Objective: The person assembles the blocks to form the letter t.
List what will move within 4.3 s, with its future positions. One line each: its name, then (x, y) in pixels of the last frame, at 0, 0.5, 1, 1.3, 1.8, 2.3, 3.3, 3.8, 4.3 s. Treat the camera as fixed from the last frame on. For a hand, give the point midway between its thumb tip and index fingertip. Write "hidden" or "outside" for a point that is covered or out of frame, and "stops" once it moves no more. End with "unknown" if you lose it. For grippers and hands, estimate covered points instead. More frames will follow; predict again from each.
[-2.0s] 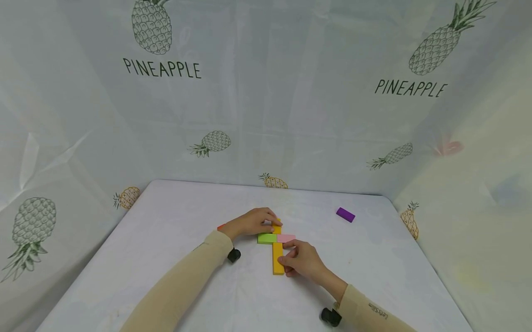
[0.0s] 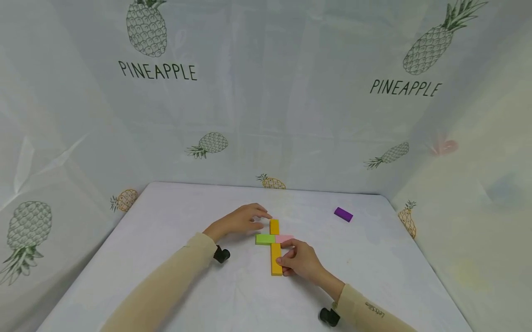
red-orange block: (218, 229) (218, 229) (218, 229) (221, 231) (220, 233) (219, 239) (228, 254) (245, 272) (263, 282)
left hand: (268, 225) (239, 220) (222, 230) (220, 234) (219, 238) (218, 243) (227, 260) (245, 278) (263, 290)

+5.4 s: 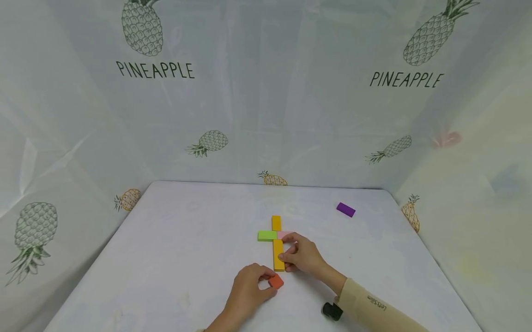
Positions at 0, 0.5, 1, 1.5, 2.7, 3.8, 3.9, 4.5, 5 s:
right hand: (281, 254) (281, 254) (281, 253) (281, 254) (281, 253) (321, 225) (330, 220) (347, 210) (351, 213)

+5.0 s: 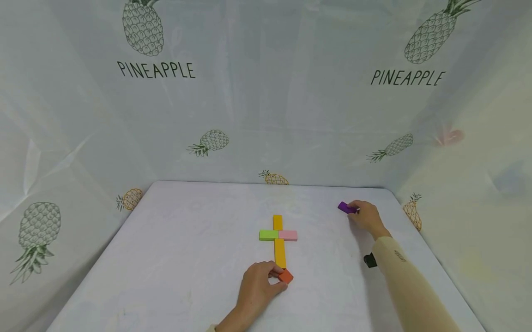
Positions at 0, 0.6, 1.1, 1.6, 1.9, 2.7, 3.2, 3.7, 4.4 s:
purple block: (347, 207) (346, 207) (336, 213) (325, 232) (323, 246) (311, 281) (307, 285) stops
right hand: (353, 212) (353, 212) (344, 216) (332, 238) (330, 252) (316, 288) (311, 293) stops

